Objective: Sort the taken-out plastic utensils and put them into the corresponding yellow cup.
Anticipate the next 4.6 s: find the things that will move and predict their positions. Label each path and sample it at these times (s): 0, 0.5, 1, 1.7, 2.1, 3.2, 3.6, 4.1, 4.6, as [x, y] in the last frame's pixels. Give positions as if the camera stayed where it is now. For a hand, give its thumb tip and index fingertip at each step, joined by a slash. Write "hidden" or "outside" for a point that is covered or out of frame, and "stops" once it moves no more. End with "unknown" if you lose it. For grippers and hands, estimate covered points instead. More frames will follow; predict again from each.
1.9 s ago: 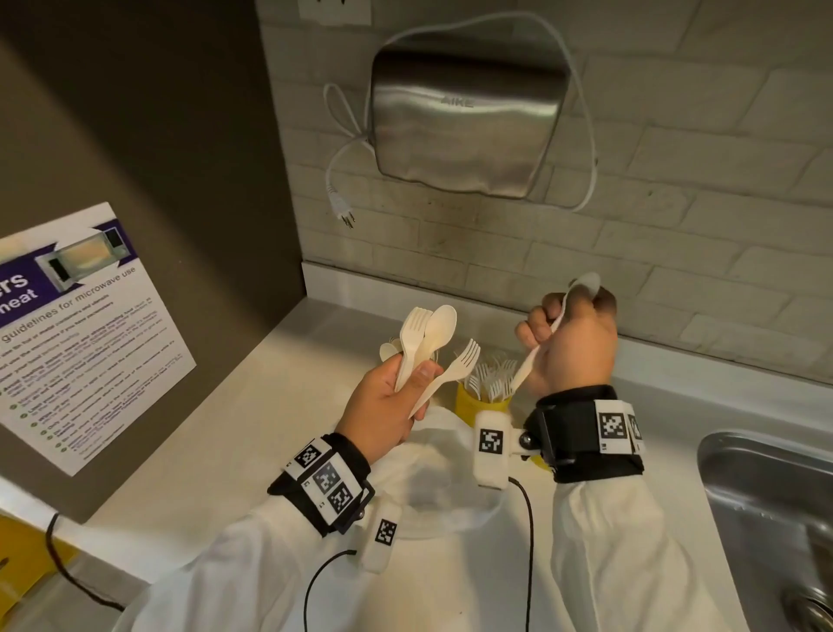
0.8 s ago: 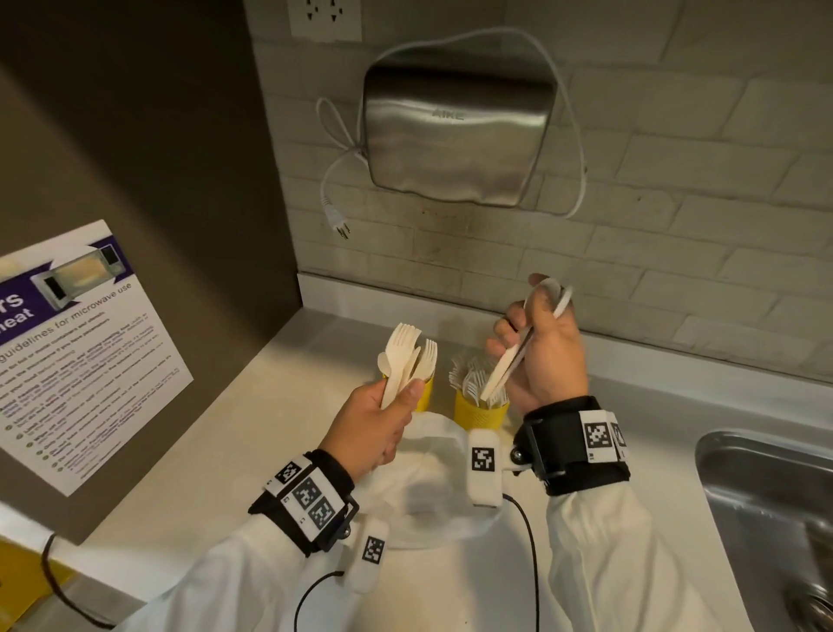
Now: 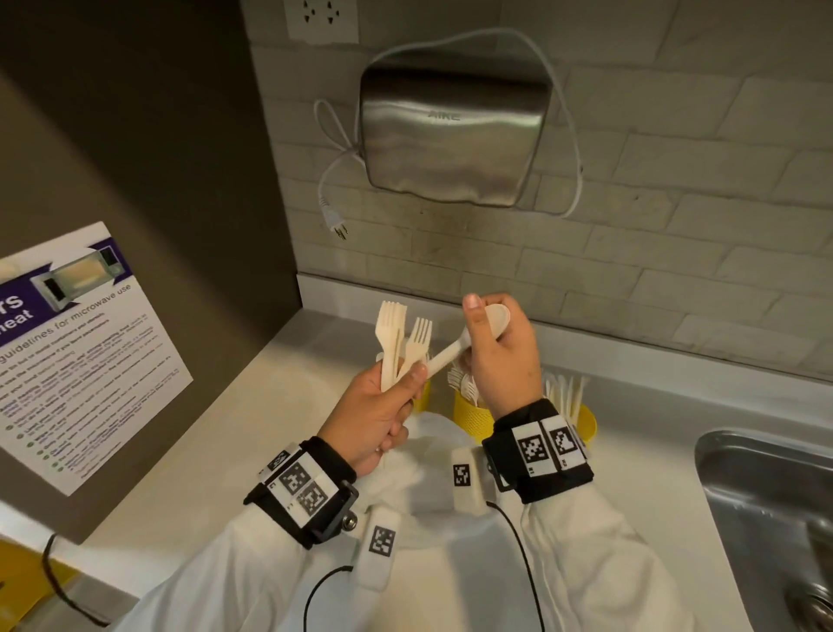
white plastic spoon: [462, 344] [431, 332] hidden hidden hidden hidden hidden hidden hidden
white plastic spoon: [458, 347] [429, 335] hidden hidden hidden hidden hidden hidden hidden
bunch of white plastic forks: [397, 349] [359, 338] [377, 336] [387, 340] [438, 358] [479, 356] [487, 370] [514, 364] [529, 381]
left hand: [420, 367]/[422, 374] [378, 346]/[390, 355] [376, 338]/[403, 342] [393, 351]/[410, 350] [438, 370]/[448, 384] [473, 352]/[484, 381] [481, 357]/[483, 399] [473, 356]/[486, 380] [478, 430]/[485, 398]
right hand: [467, 297]/[466, 319] [448, 295]/[446, 307] [410, 358]/[414, 344] [416, 330]/[421, 336] [517, 308]/[512, 316] [503, 345]/[488, 353] [497, 335]/[492, 355] [524, 333]/[524, 369] [535, 352]/[539, 383]

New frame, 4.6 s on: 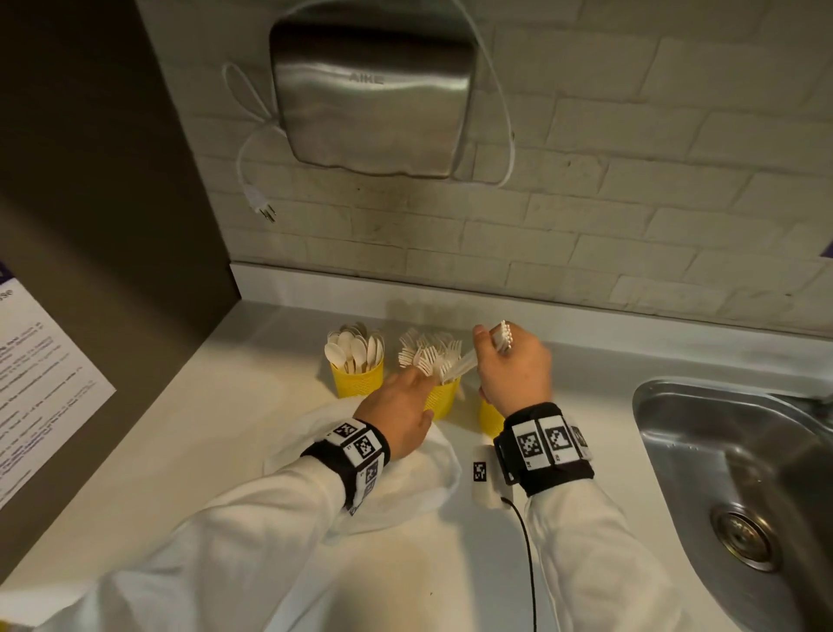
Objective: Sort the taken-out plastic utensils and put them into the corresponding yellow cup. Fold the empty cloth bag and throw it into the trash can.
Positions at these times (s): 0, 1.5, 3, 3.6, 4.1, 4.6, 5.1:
white cloth bag: [397, 480] [397, 480] [363, 491] hidden hidden hidden hidden
left hand: [432, 407]/[437, 375] [424, 426]/[425, 393] [331, 441]/[317, 418] [404, 387]/[438, 375] [463, 409]/[466, 371] [445, 363]/[515, 386] [536, 418]/[519, 380]
right hand: [481, 325]/[486, 355] [408, 349]/[424, 327] [425, 457]/[442, 434] [407, 426]/[424, 356] [500, 414]/[486, 366] [559, 416]/[548, 417] [585, 426]/[552, 379]

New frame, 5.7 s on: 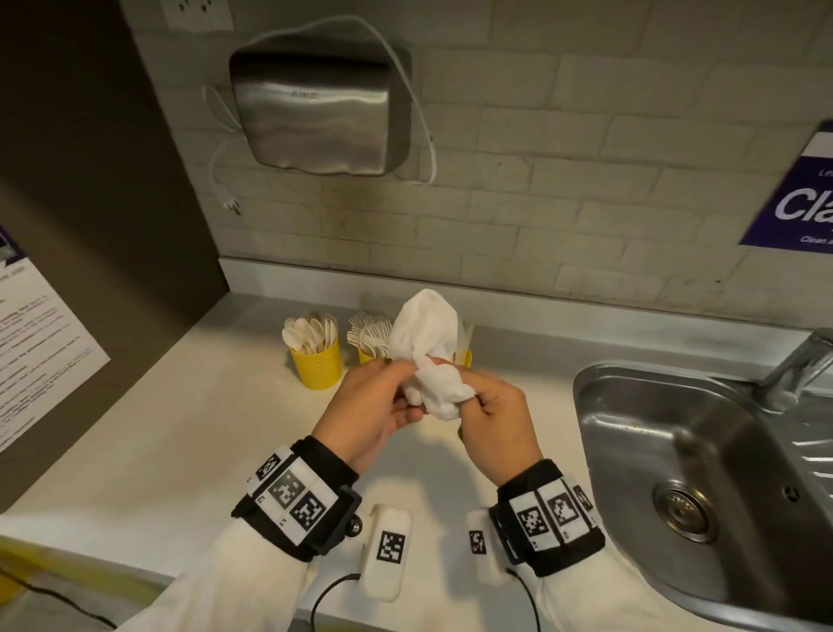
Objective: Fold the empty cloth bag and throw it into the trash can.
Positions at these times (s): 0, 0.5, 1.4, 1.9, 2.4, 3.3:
white cloth bag: [428, 352] [457, 391] [437, 405] [444, 409] [413, 391] [417, 382]
left hand: [418, 361]/[428, 362] [444, 384]/[459, 365] [426, 397]/[426, 370] [427, 405]/[435, 390] [412, 395]/[401, 388] [418, 387]/[419, 359]
right hand: [457, 388]/[429, 361] [462, 399]/[457, 349] [449, 398]/[418, 391] [441, 410]/[428, 390] [434, 396]/[430, 389] [429, 395]/[425, 368]

